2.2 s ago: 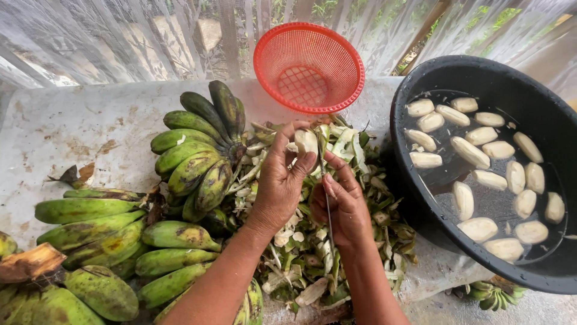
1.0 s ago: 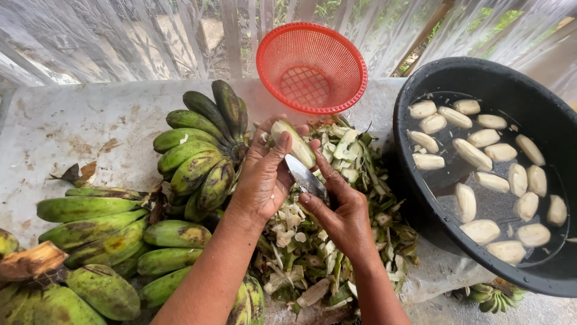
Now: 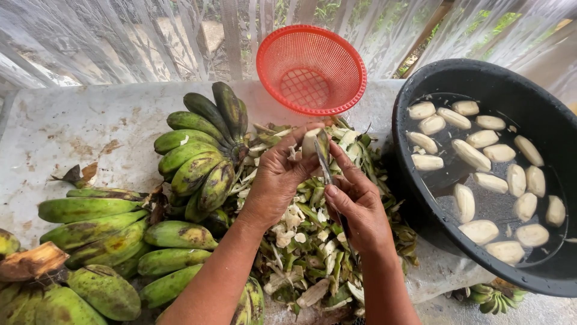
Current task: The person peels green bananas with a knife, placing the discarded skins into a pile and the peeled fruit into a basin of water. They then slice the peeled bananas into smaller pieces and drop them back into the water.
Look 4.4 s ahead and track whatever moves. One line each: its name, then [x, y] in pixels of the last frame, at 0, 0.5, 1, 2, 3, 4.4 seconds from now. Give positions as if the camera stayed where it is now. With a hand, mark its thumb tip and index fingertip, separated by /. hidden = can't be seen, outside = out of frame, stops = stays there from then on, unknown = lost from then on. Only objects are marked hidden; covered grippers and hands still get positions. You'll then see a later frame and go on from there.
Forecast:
kitchen knife: [331, 185] [329, 185] [345, 188] [324, 189] [306, 189] [330, 205]
partly peeled green banana: [314, 146] [313, 154] [317, 155] [303, 149] [296, 146] [306, 150]
left hand: [317, 158]/[319, 127] [323, 166]/[325, 135] [330, 171]/[328, 141] [302, 151]/[304, 130] [281, 139]/[291, 133] [302, 151]/[305, 122]
right hand: [327, 189]/[333, 146] [328, 183]/[329, 146] [355, 163]/[335, 155] [322, 192]/[323, 159] [302, 202]/[317, 158] [333, 192]/[325, 168]

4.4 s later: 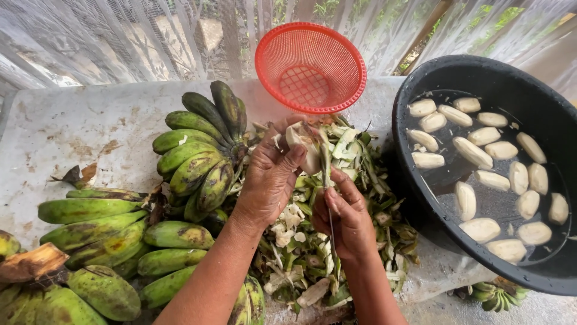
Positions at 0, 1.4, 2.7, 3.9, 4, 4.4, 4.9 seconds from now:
kitchen knife: [329, 203] [337, 201] [346, 179] [326, 184] [319, 193] [318, 192] [326, 210]
partly peeled green banana: [304, 148] [313, 148] [290, 144] [306, 160] stops
left hand: [300, 149]/[302, 120] [318, 158]/[308, 133] [270, 132]/[283, 129] [296, 144]/[306, 131] [295, 142]/[306, 130] [301, 149]/[314, 138] [304, 148]/[311, 130]
right hand: [331, 190]/[324, 167] [357, 174]/[334, 178] [346, 195]/[368, 153] [327, 200]/[328, 159] [320, 209]/[327, 162] [315, 207]/[322, 163] [336, 196]/[316, 176]

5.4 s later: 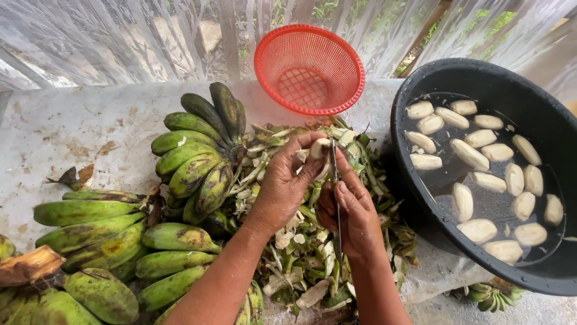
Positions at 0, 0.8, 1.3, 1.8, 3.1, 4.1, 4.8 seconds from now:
kitchen knife: [337, 200] [337, 193] [339, 205] [357, 200] [319, 193] [321, 190] [320, 171]
partly peeled green banana: [319, 153] [322, 157] [318, 157] [303, 157] [304, 164] [311, 169] [307, 174]
left hand: [325, 159]/[327, 138] [325, 170]/[325, 143] [321, 156]/[320, 133] [286, 137]/[310, 133] [291, 142]/[313, 136] [304, 154]/[317, 147] [307, 156]/[315, 144]
right hand: [338, 186]/[335, 152] [345, 173]/[333, 162] [347, 185]/[330, 155] [377, 176]/[381, 143] [317, 207]/[318, 174] [316, 205]/[335, 149] [314, 182]/[328, 148]

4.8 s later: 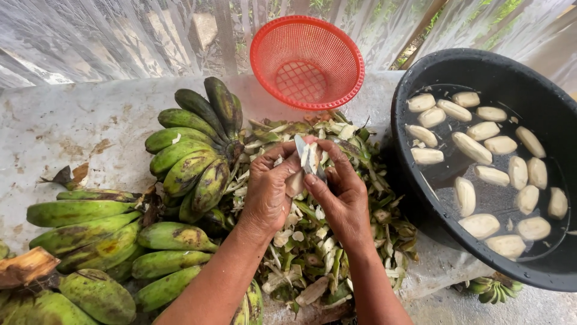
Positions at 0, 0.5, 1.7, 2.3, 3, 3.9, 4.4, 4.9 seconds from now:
kitchen knife: [313, 167] [318, 181] [316, 196] [319, 185] [334, 188] [321, 173] [316, 164] [357, 191]
partly peeled green banana: [300, 170] [301, 174] [305, 148] [308, 149] [316, 151] [294, 147] [310, 159] [298, 159]
left hand: [299, 152]/[307, 139] [304, 152]/[310, 139] [298, 151]/[294, 130] [303, 152]/[308, 130] [320, 157]/[319, 142] [280, 134]/[295, 121] [302, 150]/[320, 140] [283, 139]/[303, 135]
right hand: [307, 178]/[321, 143] [312, 164]/[318, 145] [309, 179]/[316, 139] [316, 184]/[322, 138] [340, 157]/[330, 150] [321, 181]/[356, 127] [319, 181]/[331, 140] [375, 160]/[348, 131]

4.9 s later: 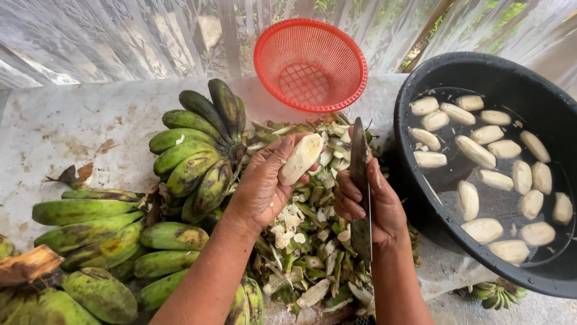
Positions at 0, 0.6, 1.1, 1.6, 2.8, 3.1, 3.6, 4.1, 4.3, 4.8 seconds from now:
kitchen knife: [360, 191] [355, 206] [305, 197] [347, 212] [307, 206] [310, 193] [301, 203] [344, 196] [338, 195] [349, 195]
left hand: [286, 139]/[306, 135] [291, 145]/[306, 125] [295, 147]/[311, 128] [291, 142]/[314, 138] [292, 143]/[310, 137] [291, 139]/[311, 134] [287, 143]/[305, 137] [297, 150]/[313, 140] [298, 150]/[313, 139] [293, 145]/[312, 132]
right hand: [379, 161]/[351, 131] [361, 188]/[344, 150] [301, 215]/[313, 166] [344, 186]/[336, 153] [312, 203]/[303, 213] [315, 194]/[307, 200] [304, 206]/[308, 217] [341, 173]/[330, 183] [339, 177]/[326, 183] [346, 173]/[332, 178]

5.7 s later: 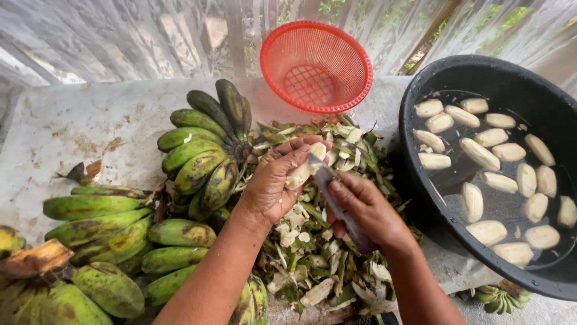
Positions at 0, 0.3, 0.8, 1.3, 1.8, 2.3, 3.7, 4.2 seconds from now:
kitchen knife: [335, 199] [325, 207] [308, 207] [335, 196] [322, 194] [312, 197] [359, 234] [354, 224]
partly peeled green banana: [305, 166] [305, 164] [308, 163] [301, 167] [299, 167] [299, 166] [312, 163] [294, 158]
left hand: [305, 148]/[316, 139] [298, 146]/[318, 135] [303, 148]/[316, 136] [289, 135]/[316, 142] [252, 135]/[317, 131] [246, 133]/[311, 123] [325, 166]/[329, 150] [319, 150]/[321, 150]
right hand: [335, 183]/[325, 195] [328, 199]/[317, 206] [318, 211]/[319, 223] [333, 181]/[324, 193] [325, 189]/[315, 199] [317, 197]/[307, 201] [371, 198]/[340, 167] [362, 194]/[326, 186]

